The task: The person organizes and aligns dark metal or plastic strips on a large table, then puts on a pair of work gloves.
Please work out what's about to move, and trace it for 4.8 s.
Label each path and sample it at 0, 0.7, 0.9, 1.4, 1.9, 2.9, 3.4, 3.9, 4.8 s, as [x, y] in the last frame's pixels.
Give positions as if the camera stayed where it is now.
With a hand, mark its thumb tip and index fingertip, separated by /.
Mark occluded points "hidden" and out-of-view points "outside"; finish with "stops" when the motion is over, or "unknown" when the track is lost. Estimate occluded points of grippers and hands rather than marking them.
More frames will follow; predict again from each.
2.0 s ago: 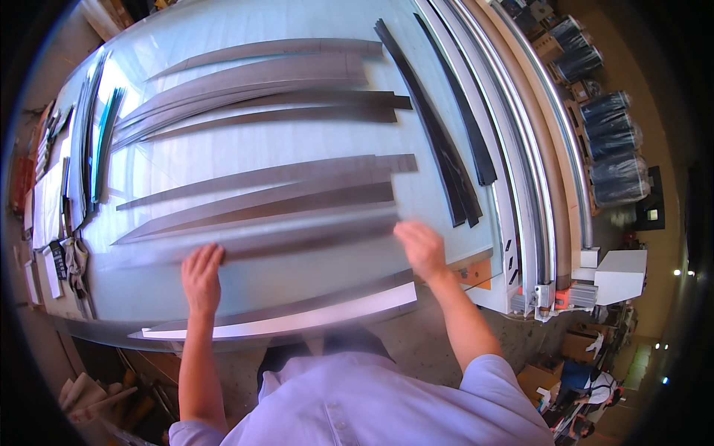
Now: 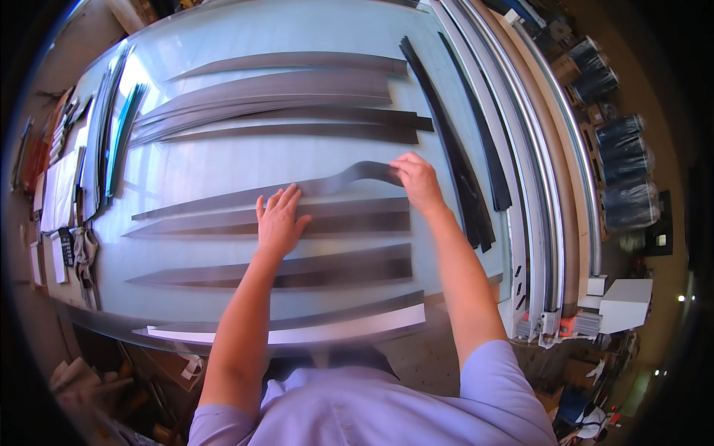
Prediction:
narrow gray strip with white back: [284, 192] [240, 192] [258, 223] [291, 292] [305, 286] [303, 287] [292, 276] [279, 278] [279, 278]
left hand: [305, 217]/[297, 191] [194, 199]/[197, 181] [126, 205]/[127, 193] [345, 294]/[340, 287] [380, 267]/[370, 272] [372, 271]/[358, 271] [234, 279]/[224, 285] [240, 279]/[230, 286] [239, 280]/[229, 288]
right hand: [395, 173]/[392, 166] [407, 192]/[405, 186] [424, 238]/[423, 244] [381, 289]/[381, 287] [410, 263]/[405, 247] [405, 268]/[403, 248] [409, 269]/[406, 248] [412, 268]/[411, 246] [271, 264]/[280, 227]

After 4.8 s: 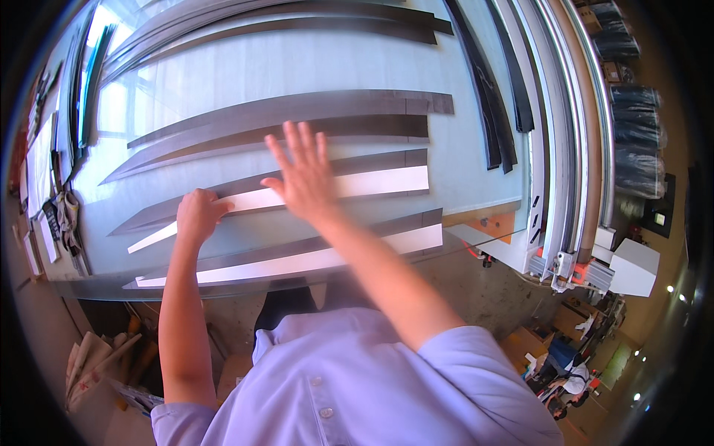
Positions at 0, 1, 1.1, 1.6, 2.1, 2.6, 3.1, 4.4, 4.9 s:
left hand: [227, 205]/[217, 215] [214, 202]/[206, 209] [177, 208]/[170, 213] [152, 213]/[145, 215] [151, 213]/[144, 217] [146, 213]/[133, 214] [180, 169]/[171, 160] [114, 181]/[95, 179] [236, 209]/[223, 169]
right hand: [263, 180]/[272, 134] [323, 149]/[338, 114] [323, 149]/[339, 114] unknown

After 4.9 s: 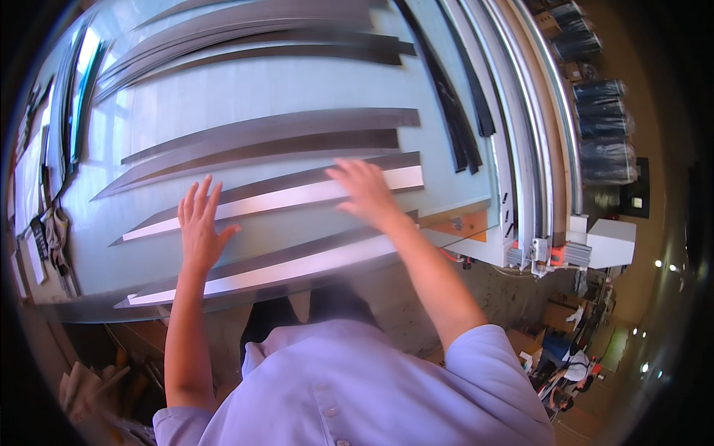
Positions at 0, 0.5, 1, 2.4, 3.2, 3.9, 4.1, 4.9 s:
wide dark pointed strip: [273, 185] [259, 191] [273, 248] [276, 269] stops
narrow gray strip with white back: [276, 200] [267, 202] [279, 259] [280, 284] stops
narrow gray strip with white back: [268, 124] [268, 124] [268, 124] [279, 126] [272, 142] [254, 217] stops
left hand: [225, 225]/[213, 185] [239, 221]/[233, 184] [254, 288]/[240, 250] [290, 154]/[273, 121] [251, 179]/[250, 143] [357, 179]/[346, 188] stops
right hand: [339, 202]/[335, 170] [346, 212]/[335, 176] [353, 269]/[339, 239] [372, 136]/[392, 109] [359, 178]/[363, 177] [394, 179]/[385, 157] [392, 183]/[386, 158] [389, 183]/[386, 157]

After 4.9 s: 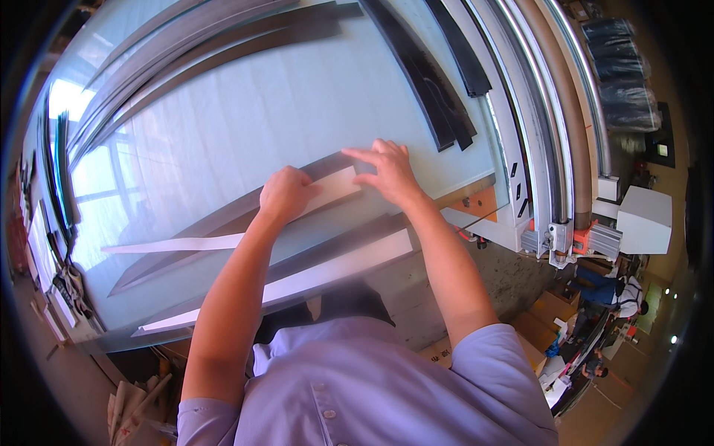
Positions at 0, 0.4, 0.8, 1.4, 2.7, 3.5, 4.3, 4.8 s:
narrow gray strip with white back: [232, 241] [250, 221] [224, 232] [215, 236] [226, 230] [189, 250] [189, 249] [197, 246]
left hand: [316, 190]/[308, 192] [241, 230]/[228, 234] [196, 241]/[189, 250] [198, 240]/[190, 249] [203, 239]/[195, 248] [141, 275]/[139, 278] [140, 272]/[136, 278] [131, 277]/[122, 279]
right hand: [357, 180]/[345, 151] [358, 181]/[347, 151] [364, 180]/[351, 149] [366, 178]/[355, 147] [350, 141]/[362, 108] [248, 187]/[245, 152] [251, 185]/[247, 151] [245, 187]/[246, 151]

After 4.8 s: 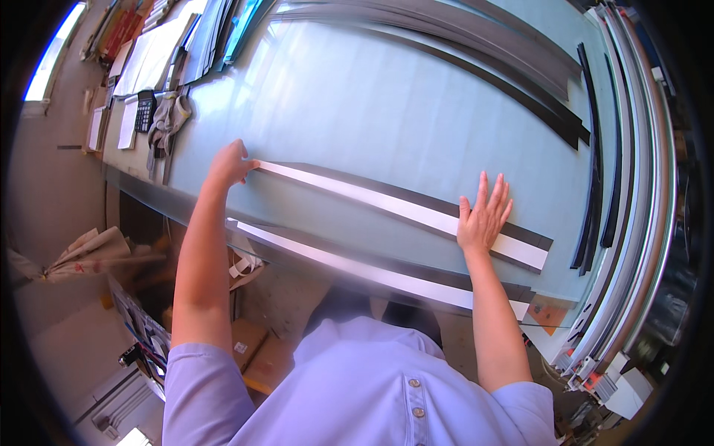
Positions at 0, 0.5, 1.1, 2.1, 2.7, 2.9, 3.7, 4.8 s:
wide dark pointed strip: [390, 191] [390, 191] [390, 191] [418, 190] [400, 251] [405, 249] [405, 246] [374, 244]
narrow gray strip with white back: [390, 204] [383, 200] [383, 200] [431, 214] [408, 279] [411, 277] [408, 269] [371, 259]
left hand: [257, 164]/[243, 156] [431, 183]/[422, 152] [291, 136]/[272, 107] [397, 223]/[409, 178] [368, 285]/[386, 251] [366, 285]/[388, 246] [359, 274]/[379, 239] [210, 131]/[199, 115]
right hand: [463, 195]/[486, 172] [434, 184]/[452, 160] [527, 221]/[547, 208] [491, 253]/[502, 218] [465, 309]/[476, 280] [466, 303]/[480, 276] [490, 310]/[502, 272] [466, 291]/[485, 263]

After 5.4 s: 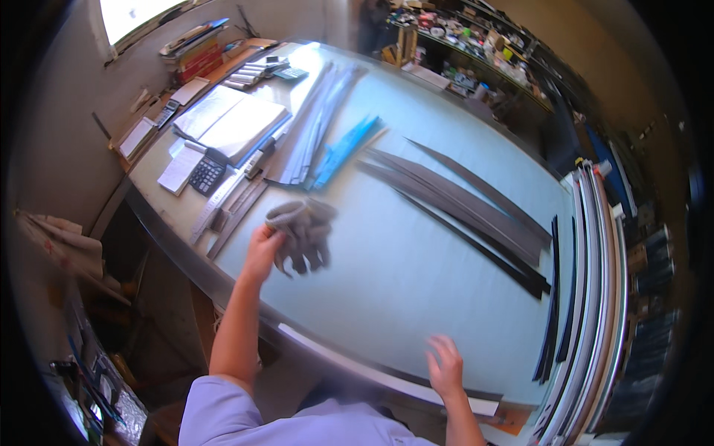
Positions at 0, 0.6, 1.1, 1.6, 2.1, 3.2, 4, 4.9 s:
gray work glove: [292, 232] [425, 336] [472, 343] [460, 350] [457, 357] [449, 330] [439, 336] [452, 354]
gray work glove: [315, 232] [385, 342] [396, 261] [396, 261] [396, 261] [396, 261] [396, 261] [434, 340]
left hand: [282, 234]/[290, 226] [406, 323]/[414, 325] [457, 360]/[462, 354] [461, 370]/[457, 371] [474, 385]/[471, 383] [452, 337]/[452, 340] [410, 321]/[407, 327] [432, 341]/[434, 330]
right hand: [428, 356]/[431, 343] [437, 343]/[439, 335] [475, 365]/[471, 367] [478, 374]/[464, 366] [443, 359]/[441, 347] [420, 323]/[432, 303] [440, 311]/[430, 309] [430, 340]/[427, 336]

